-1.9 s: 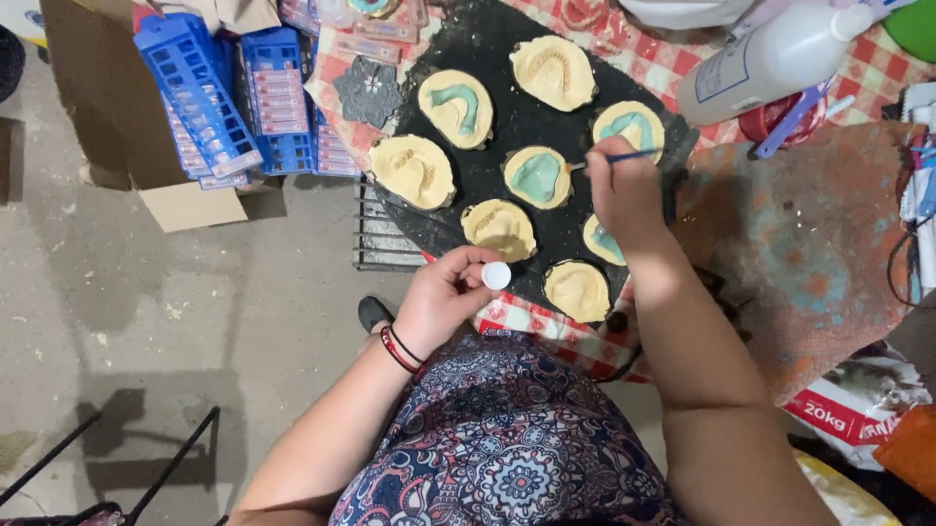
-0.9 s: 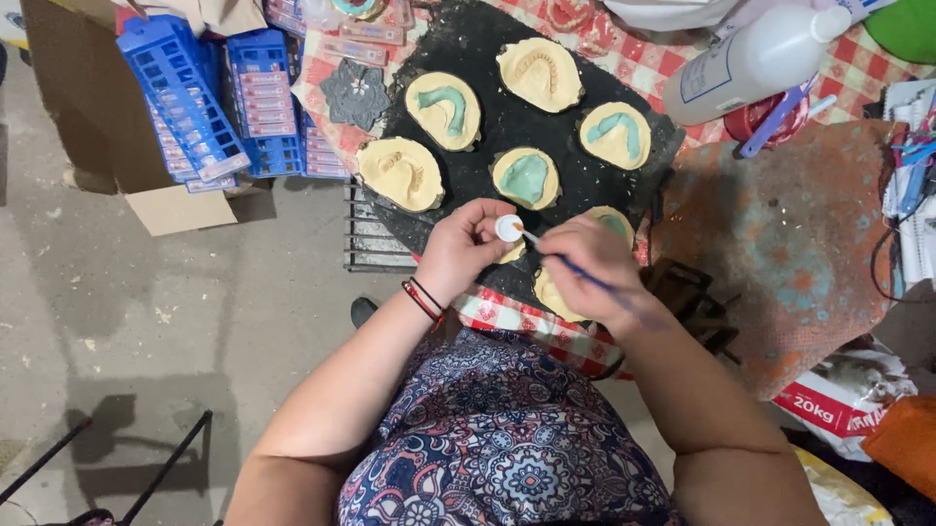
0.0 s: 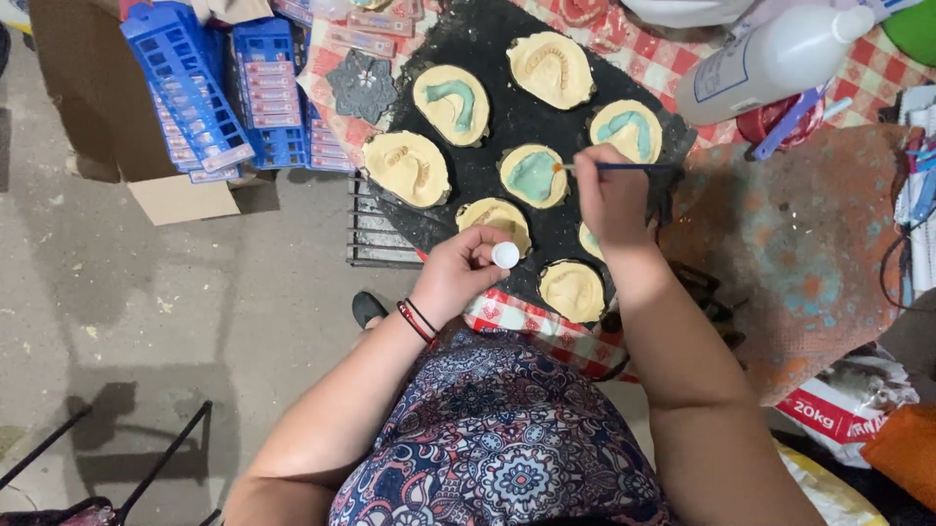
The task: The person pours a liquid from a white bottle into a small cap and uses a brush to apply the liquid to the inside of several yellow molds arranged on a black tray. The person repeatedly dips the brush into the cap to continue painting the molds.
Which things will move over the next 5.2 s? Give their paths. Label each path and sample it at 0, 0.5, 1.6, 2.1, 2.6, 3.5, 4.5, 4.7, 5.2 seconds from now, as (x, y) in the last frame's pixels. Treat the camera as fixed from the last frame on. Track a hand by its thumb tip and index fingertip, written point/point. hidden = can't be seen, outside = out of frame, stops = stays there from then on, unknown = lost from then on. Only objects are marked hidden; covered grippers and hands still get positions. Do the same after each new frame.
small white cap: (505, 254) (508, 262) (507, 267) (505, 269) (507, 265) (503, 275) (466, 250) (476, 256) (469, 274)
blue-handled paintbrush: (614, 167) (597, 166) (549, 120) (620, 122) (595, 216) (590, 148) (598, 232) (537, 306) (536, 216)
left hand: (507, 273)/(507, 243) (510, 283)/(513, 251) (509, 289)/(512, 256) (507, 290)/(508, 258) (510, 286)/(510, 253) (505, 295)/(503, 261) (470, 269)/(464, 240) (481, 275)/(477, 245) (473, 292)/(470, 261)
right hand: (582, 155)/(573, 170) (563, 156)/(561, 168) (518, 129)/(528, 135) (582, 126)/(581, 139) (567, 201)/(564, 198) (556, 151)/(560, 159) (559, 215)/(555, 217) (499, 287)/(487, 279) (513, 220)/(506, 224)

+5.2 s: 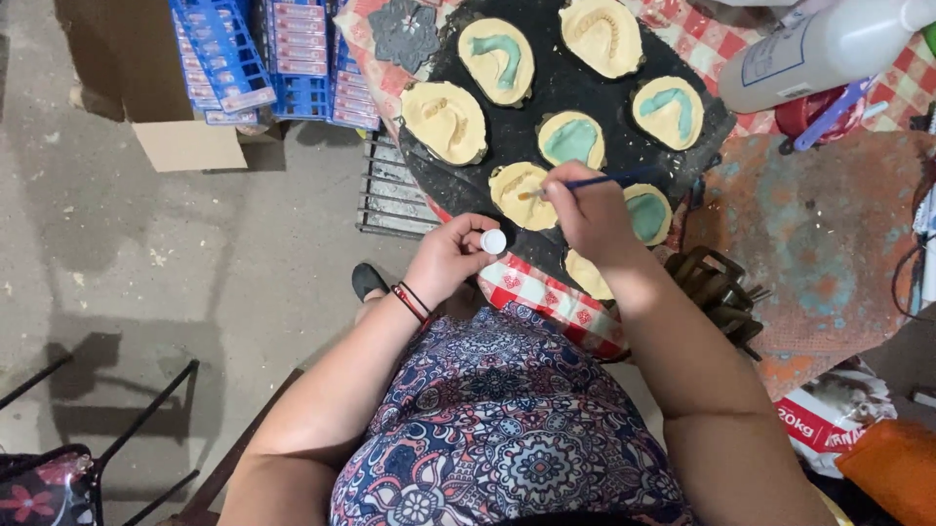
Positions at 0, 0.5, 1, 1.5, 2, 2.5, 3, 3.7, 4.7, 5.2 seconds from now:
small white cap: (493, 241) (499, 253) (501, 259) (500, 260) (501, 257) (504, 235) (511, 227) (505, 242) stops
blue-handled paintbrush: (573, 184) (578, 191) (587, 182) (550, 152) (601, 149) (621, 176) (591, 215) (565, 197) (573, 171) (605, 199)
left hand: (495, 260)/(495, 228) (500, 271)/(503, 239) (501, 276)/(506, 245) (501, 277)/(506, 246) (502, 274)/(507, 243) (506, 255)/(507, 221) (513, 250)/(514, 216) (506, 261)/(507, 228) (509, 267)/(514, 233) (512, 261)/(515, 228)
right hand: (550, 185)/(541, 190) (541, 180)/(530, 177) (552, 171)/(543, 176) (520, 158)/(519, 159) (569, 151)/(564, 156) (599, 168)/(591, 172) (570, 212)/(561, 210) (542, 184)/(536, 188) (554, 178)/(563, 176) (576, 197)/(580, 209)

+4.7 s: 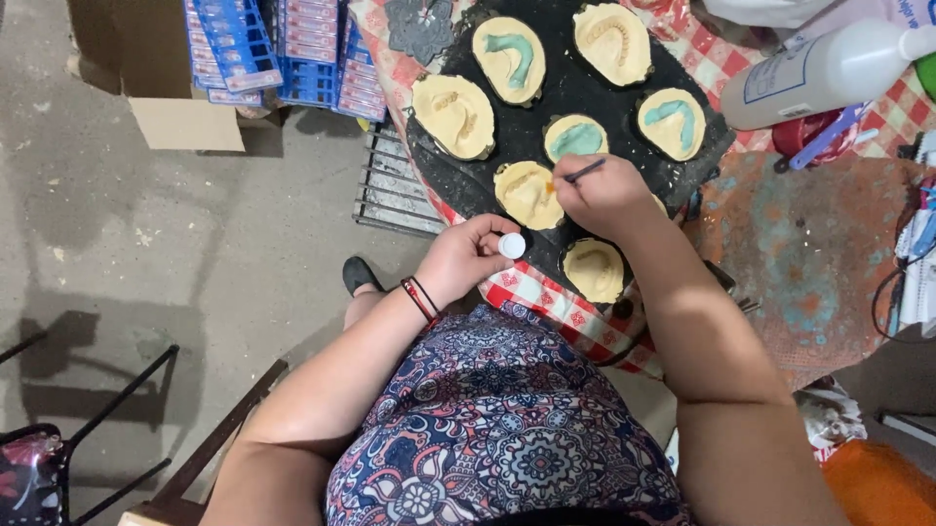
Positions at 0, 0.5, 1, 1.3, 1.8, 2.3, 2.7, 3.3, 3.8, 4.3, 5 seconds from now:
blue-handled paintbrush: (576, 174) (607, 203) (592, 259) (592, 212) (598, 183) (570, 173) (565, 181) (575, 170) (572, 160) (570, 157) (571, 173)
right hand: (558, 180)/(566, 179) (579, 199)/(582, 212) (548, 240)/(541, 240) (568, 212)/(558, 219) (571, 196)/(572, 200) (547, 188)/(557, 188) (543, 192)/(553, 191) (561, 184)/(565, 192) (549, 168)/(556, 179) (542, 162)/(555, 178) (541, 184)/(547, 199)

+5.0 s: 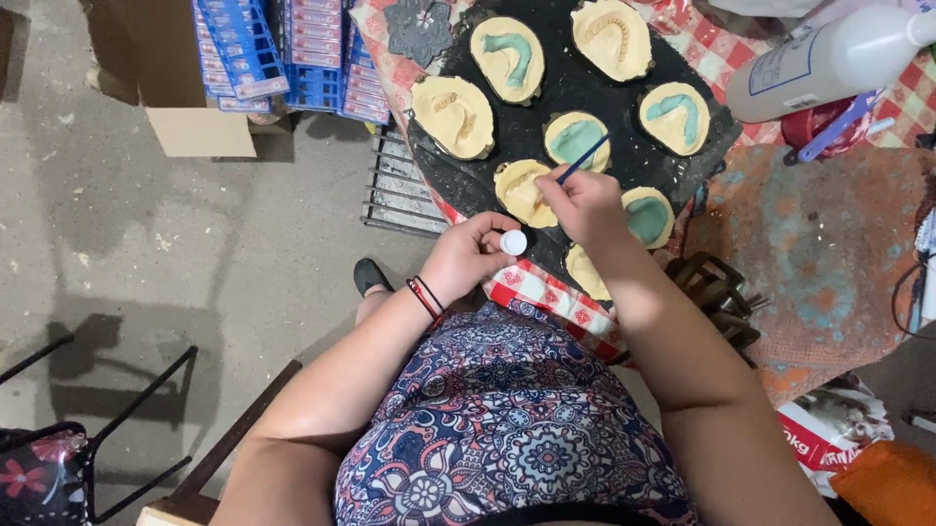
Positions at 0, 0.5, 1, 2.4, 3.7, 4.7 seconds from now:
blue-handled paintbrush: (572, 169) (577, 181) (585, 197) (556, 146) (590, 186) (617, 227)
right hand: (541, 181)/(548, 197) (538, 191)/(541, 203) (556, 198)/(561, 219) (539, 160)/(546, 161) (562, 180)/(560, 199) (575, 213)/(564, 216)

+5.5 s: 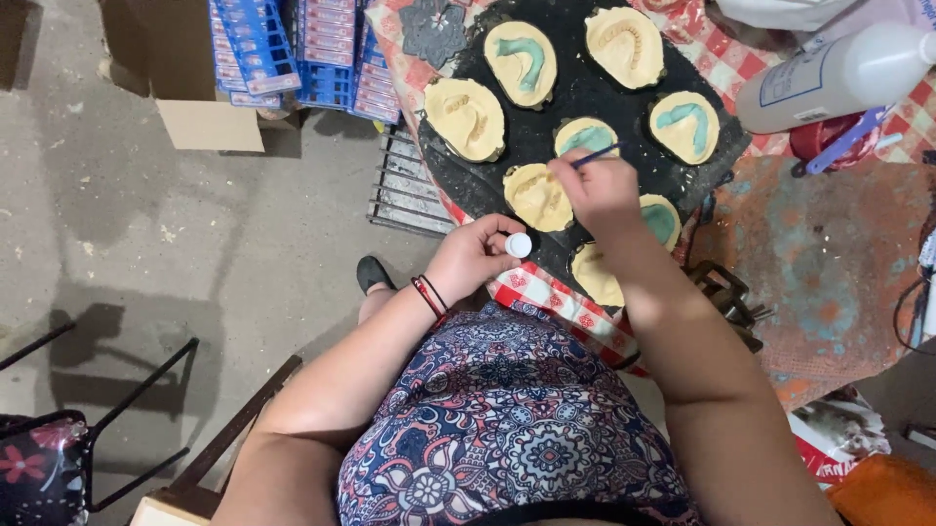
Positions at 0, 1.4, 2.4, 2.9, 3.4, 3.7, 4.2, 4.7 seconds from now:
small white cap: (518, 245) (523, 250) (520, 252) (519, 251) (519, 251) (516, 246) (500, 229) (498, 239)
blue-handled paintbrush: (578, 162) (602, 174) (572, 166) (570, 142) (645, 161) (629, 201) (600, 259) (572, 275)
left hand: (516, 262)/(520, 231) (519, 267)/(524, 236) (518, 268)/(524, 237) (517, 269)/(522, 239) (515, 270)/(521, 239) (515, 264)/(518, 233) (503, 248)/(502, 216) (499, 255)/(502, 223)
right hand: (553, 166)/(562, 173) (586, 177)/(585, 187) (546, 171)/(542, 170) (560, 142)/(558, 147) (614, 164)/(606, 172) (605, 189)/(595, 184) (555, 248)/(544, 237) (529, 252)/(522, 248)

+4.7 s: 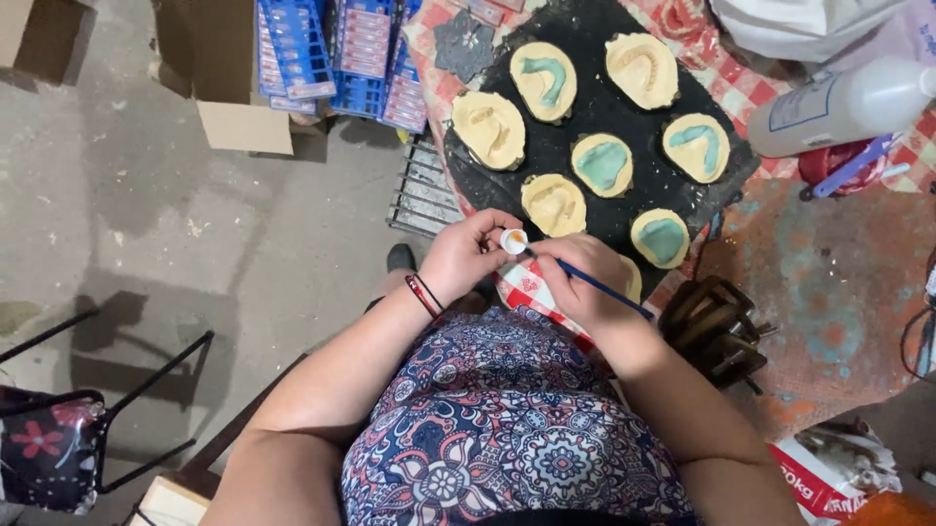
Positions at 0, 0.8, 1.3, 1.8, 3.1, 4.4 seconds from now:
small white cap: (513, 241) (461, 212) (467, 197) (471, 200) (475, 180) (469, 195)
blue-handled paintbrush: (582, 276) (566, 95) (541, 91) (537, 107) (564, 164) (515, 117)
left hand: (514, 257)/(518, 227) (459, 229)/(466, 200) (463, 213)/(471, 184) (470, 217)/(477, 186) (474, 199)/(478, 166) (466, 213)/(472, 181)
right hand: (542, 252)/(536, 249) (530, 101)/(527, 110) (514, 97)/(512, 105) (524, 108)/(523, 116) (523, 164)/(512, 167) (506, 136)/(512, 134)

